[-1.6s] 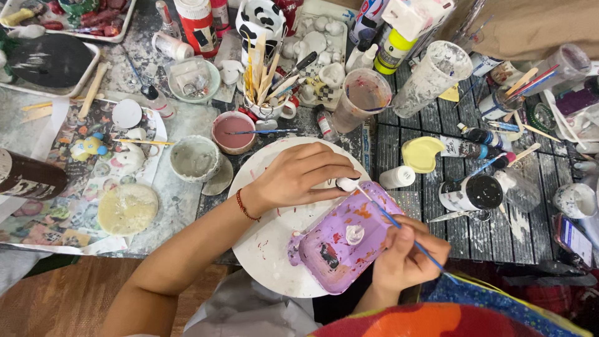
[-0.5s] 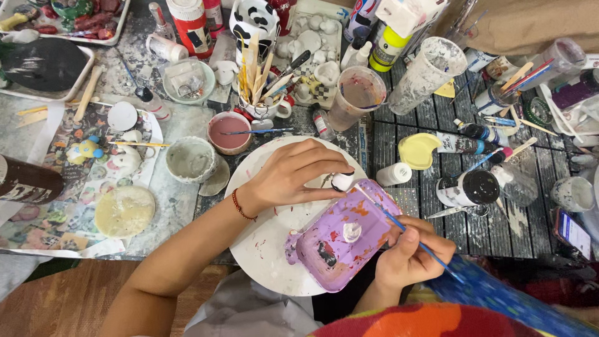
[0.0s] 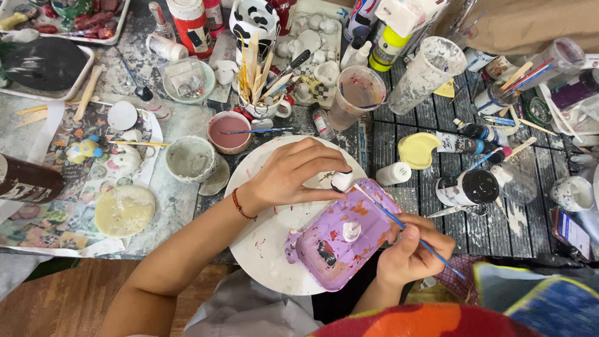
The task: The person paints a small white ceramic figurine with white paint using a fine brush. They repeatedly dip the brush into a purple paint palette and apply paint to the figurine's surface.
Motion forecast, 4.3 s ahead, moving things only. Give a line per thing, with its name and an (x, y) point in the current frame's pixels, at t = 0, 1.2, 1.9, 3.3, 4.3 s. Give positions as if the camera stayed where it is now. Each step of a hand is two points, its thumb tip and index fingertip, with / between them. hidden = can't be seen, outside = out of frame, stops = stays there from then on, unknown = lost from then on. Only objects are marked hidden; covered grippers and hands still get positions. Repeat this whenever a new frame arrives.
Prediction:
fine blue-handled paintbrush: (410, 231) (444, 252) (401, 230) (378, 253) (377, 251)
small white ceramic figurine with black patches: (342, 181) (339, 185) (338, 190) stops
left hand: (340, 198)/(344, 167) (335, 204)/(350, 170) (335, 208)/(355, 177) (332, 213)/(345, 182) (332, 212)/(343, 181)
right hand: (412, 231)/(421, 232) (452, 248)/(442, 245) (397, 223)/(391, 223) (364, 242)/(372, 232) (363, 236)/(370, 231)

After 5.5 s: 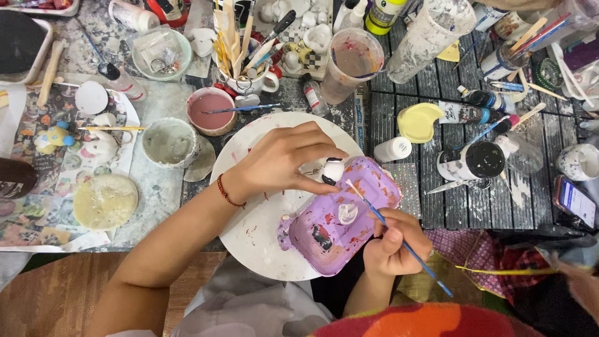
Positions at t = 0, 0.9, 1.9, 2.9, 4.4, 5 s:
fine blue-handled paintbrush: (400, 238) (395, 237) (380, 234) (392, 230) (384, 237) (397, 237)
right hand: (393, 230)/(391, 220) (388, 227)/(391, 217) (369, 223)/(375, 215) (385, 225)/(389, 214) (385, 231)/(376, 223) (396, 230)/(388, 221)

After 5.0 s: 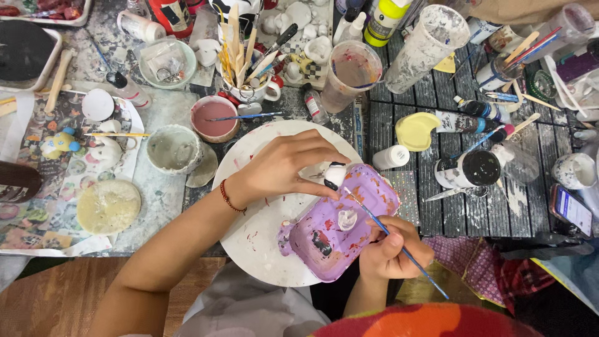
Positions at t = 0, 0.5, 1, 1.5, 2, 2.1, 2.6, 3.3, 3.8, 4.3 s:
fine blue-handled paintbrush: (397, 243) (390, 240) (388, 243) (400, 244) (420, 233) (419, 233) (426, 218) (392, 229) (418, 227) (395, 236)
left hand: (333, 201)/(343, 163) (331, 199)/(345, 160) (332, 200)/(344, 160) (333, 196)/(344, 160) (336, 192)/(351, 147) (338, 193)/(350, 148) (335, 200)/(351, 163) stops
right hand: (396, 236)/(388, 228) (390, 236)/(378, 230) (387, 239)/(377, 225) (400, 243)/(395, 227) (421, 234)/(421, 218) (419, 229)/(418, 214) (419, 211)/(413, 212) (371, 221)/(368, 221) (411, 223)/(417, 219) (381, 227)/(391, 222)

